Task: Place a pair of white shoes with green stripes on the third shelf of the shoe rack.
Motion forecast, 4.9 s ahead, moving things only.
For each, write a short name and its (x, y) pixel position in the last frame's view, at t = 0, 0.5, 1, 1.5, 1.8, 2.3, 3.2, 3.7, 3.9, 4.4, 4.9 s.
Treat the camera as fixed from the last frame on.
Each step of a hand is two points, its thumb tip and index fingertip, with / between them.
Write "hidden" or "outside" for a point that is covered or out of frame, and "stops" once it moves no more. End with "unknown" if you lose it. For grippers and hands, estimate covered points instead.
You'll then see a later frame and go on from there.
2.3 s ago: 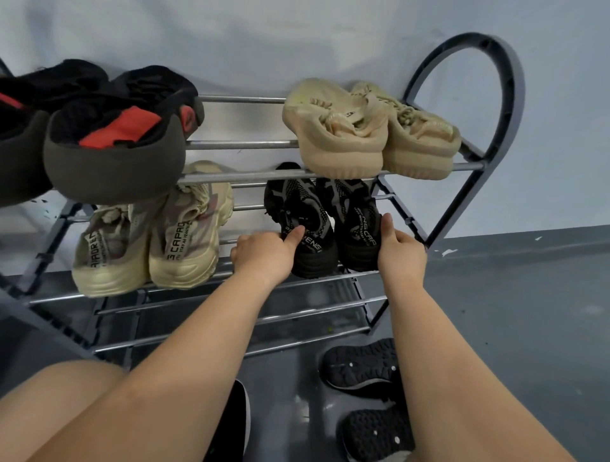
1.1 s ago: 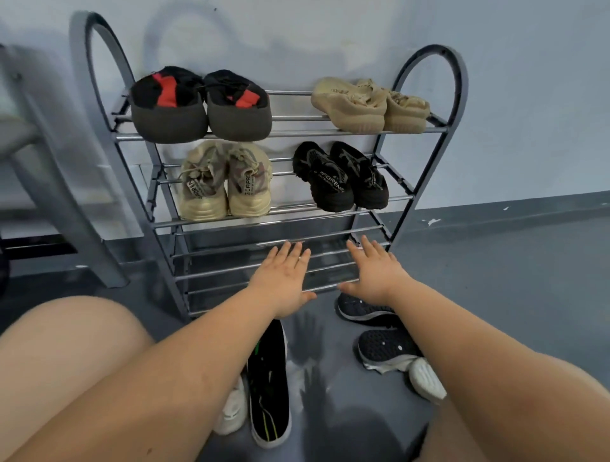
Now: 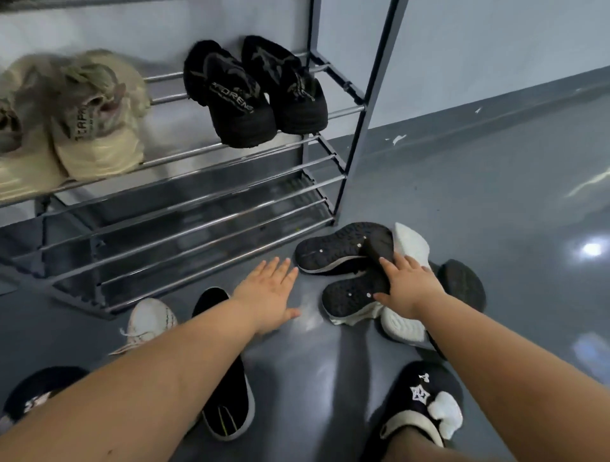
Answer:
white shoe with black label: (411, 246) (413, 252) (401, 248) (296, 296) (241, 329) (216, 330) (280, 335) (278, 340) stops
white shoe with green stripes: (356, 297) (356, 297) (356, 297) (356, 297) (356, 297) (356, 297) (356, 297) (356, 297) (356, 297) (359, 302) (343, 297)
left hand: (302, 304)/(297, 259) (386, 283)/(372, 266) (382, 257)/(392, 266) (282, 345)/(274, 318) (227, 357)/(235, 360) (203, 370)/(203, 362) (268, 385)/(265, 357) (307, 335)/(301, 302) (321, 315)/(310, 290) (341, 299)/(329, 305) (317, 293)/(313, 291)
right hand: (372, 290)/(381, 252) (400, 270)/(422, 257) (406, 245)/(402, 253) (286, 310)/(286, 313) (233, 351)/(233, 350) (204, 368)/(214, 353) (285, 363)/(300, 340) (354, 320)/(362, 287) (353, 300)/(359, 273) (342, 292)/(348, 273) (322, 294)/(330, 274)

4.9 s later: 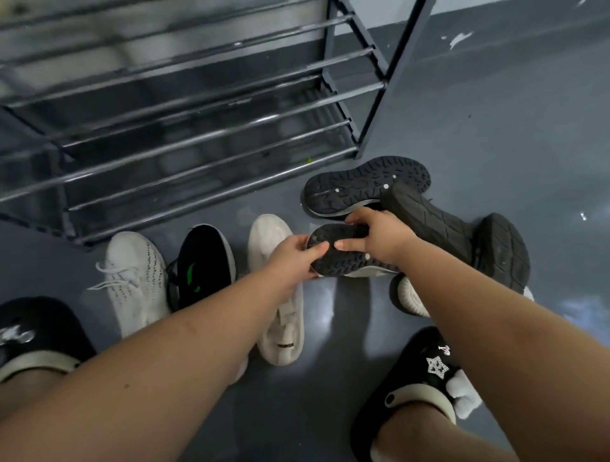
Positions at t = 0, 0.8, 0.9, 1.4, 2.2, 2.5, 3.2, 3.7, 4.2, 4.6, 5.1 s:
white shoe with green stripes: (357, 250) (118, 337) (124, 352) (217, 317) (239, 296) (203, 314) (186, 300) (193, 296) (182, 302) (191, 294) (223, 297)
white shoe with green stripes: (136, 284) (136, 284) (136, 284) (136, 284) (136, 284) (136, 284) (145, 305) (148, 303) (138, 309) (137, 298) (153, 284)
left hand: (326, 245)/(322, 240) (174, 294)/(143, 235) (183, 314)/(157, 250) (177, 236)/(156, 202) (235, 312)/(244, 306) (202, 335)/(216, 321) (140, 332)/(130, 347) (156, 326)/(157, 340) (116, 343)/(134, 346) (111, 342)/(134, 340) (110, 329)/(138, 319)
right hand: (332, 246)/(345, 221) (178, 213)/(193, 258) (168, 228)/(185, 266) (259, 276)/(256, 276) (262, 291)/(262, 278) (195, 318)/(230, 298) (178, 331)/(221, 292) (186, 314)/(217, 290) (194, 302)/(211, 294) (210, 295)/(227, 282) (242, 300)/(250, 289)

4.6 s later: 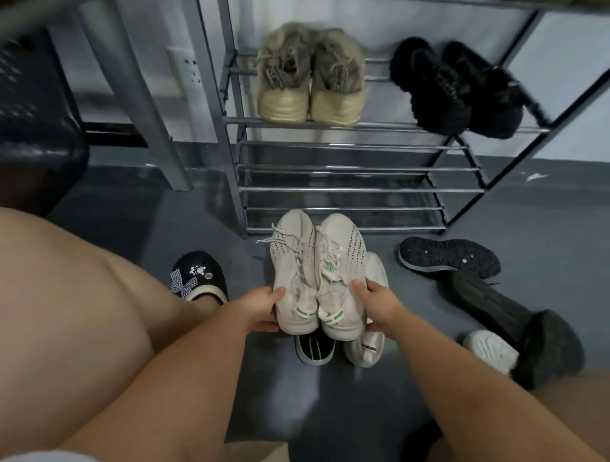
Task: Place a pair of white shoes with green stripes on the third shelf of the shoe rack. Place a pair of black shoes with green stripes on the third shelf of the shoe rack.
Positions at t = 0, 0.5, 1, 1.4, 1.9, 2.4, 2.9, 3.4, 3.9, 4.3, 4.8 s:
white shoe with green stripes: (341, 276) (380, 275) (374, 195) (333, 177) (323, 177) (323, 165) stops
white shoe with green stripes: (295, 271) (331, 261) (318, 188) (287, 168) (288, 166) (284, 160) stops
left hand: (285, 288)/(286, 297) (315, 272)/(316, 276) (302, 189)/(308, 203) (273, 167)/(274, 172) (269, 150)/(269, 151) (277, 167)/(257, 159) (359, 278)/(354, 243) (422, 326)/(427, 284) (429, 277)/(433, 247) (450, 281)/(444, 263) (462, 282)/(441, 285)
right hand: (356, 279)/(357, 280) (396, 279)/(389, 280) (391, 186)/(383, 199) (349, 159)/(339, 177) (335, 155)/(336, 166) (333, 161)/(347, 161) (380, 283)/(391, 242) (464, 321)/(483, 281) (464, 281)/(482, 255) (470, 290)/(487, 271) (475, 278)/(487, 284)

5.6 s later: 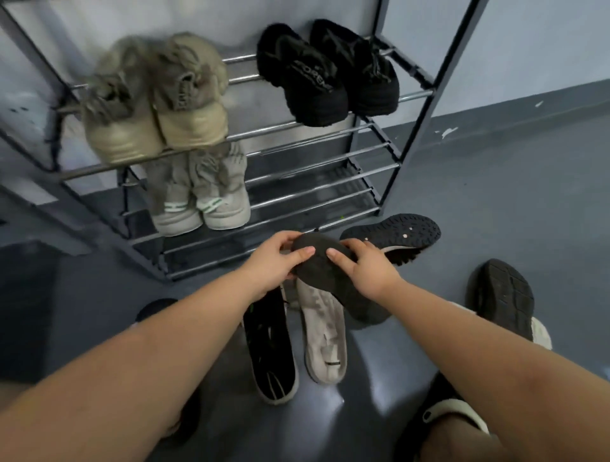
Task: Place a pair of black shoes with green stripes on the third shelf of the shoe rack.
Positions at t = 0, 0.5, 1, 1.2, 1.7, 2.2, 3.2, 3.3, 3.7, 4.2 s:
black shoe with orange stripes: (338, 276) (301, 284) (283, 299) (284, 311) (301, 317) (377, 336) stops
left hand: (315, 249)/(309, 236) (300, 310)/(300, 274) (286, 303)/(291, 317) (292, 328)/(295, 332) (299, 342)/(296, 338) (371, 362)/(370, 360) (357, 254)/(346, 237) (351, 254)/(338, 240) (352, 246)/(343, 248) (356, 244)/(348, 236)
right hand: (328, 250)/(336, 245) (311, 250)/(300, 267) (286, 331)/(301, 289) (284, 332)/(301, 297) (304, 352)/(317, 324) (380, 365)/(386, 350) (372, 249)/(378, 226) (369, 247)/(377, 221) (364, 235)/(369, 218) (365, 226)/(378, 228)

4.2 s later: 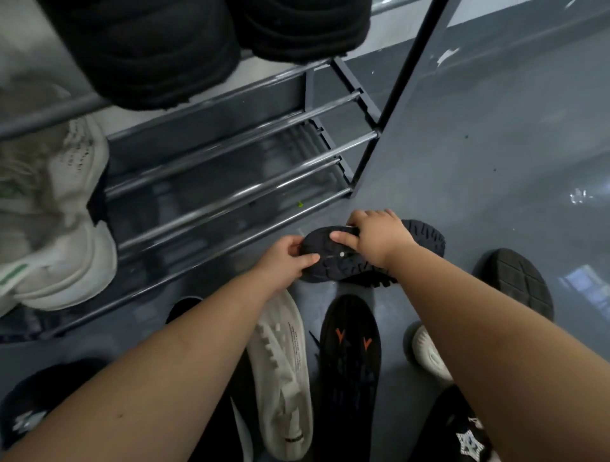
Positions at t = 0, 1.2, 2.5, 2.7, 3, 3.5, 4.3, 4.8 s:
black shoe with green stripes: (370, 252) outside (271, 375) (275, 370) (274, 374) (274, 416) (346, 269) (316, 150)
black shoe with green stripes: (217, 414) (217, 414) (199, 398) (204, 392) (207, 392) (183, 457) (216, 318) (223, 178)
left hand: (318, 257)/(309, 240) outside (201, 446)/(201, 438) (205, 438)/(205, 430) (211, 435)/(210, 415) outside (180, 353)/(184, 361) (182, 168)/(192, 182)
right hand: (330, 231)/(351, 224) outside/(242, 440) (290, 441)/(296, 401) (293, 432)/(294, 395) (294, 430)/(289, 400) outside/(292, 441) (401, 333)/(391, 286) (345, 148)/(334, 137)

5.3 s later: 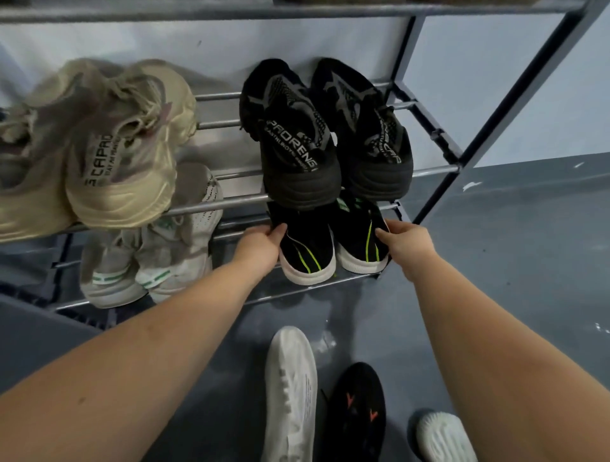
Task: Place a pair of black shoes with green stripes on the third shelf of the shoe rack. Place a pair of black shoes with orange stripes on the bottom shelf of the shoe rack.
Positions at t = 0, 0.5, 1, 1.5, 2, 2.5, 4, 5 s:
black shoe with green stripes: (359, 233) (358, 219) stops
black shoe with green stripes: (303, 243) (299, 224) stops
black shoe with orange stripes: (524, 451) (524, 451) (524, 451) (524, 451) (524, 451) (531, 449) (207, 434) (215, 412)
left hand: (282, 220)/(280, 233) (296, 264)/(275, 218) outside/(279, 376) outside/(342, 388) outside/(446, 405) outside/(475, 438) (183, 444)/(204, 441) outside/(209, 441)
right hand: (378, 231)/(373, 222) (348, 266)/(370, 223) (334, 443)/(357, 358) outside/(460, 397) outside/(561, 449) outside (213, 433)/(206, 436) (212, 455)/(222, 436)

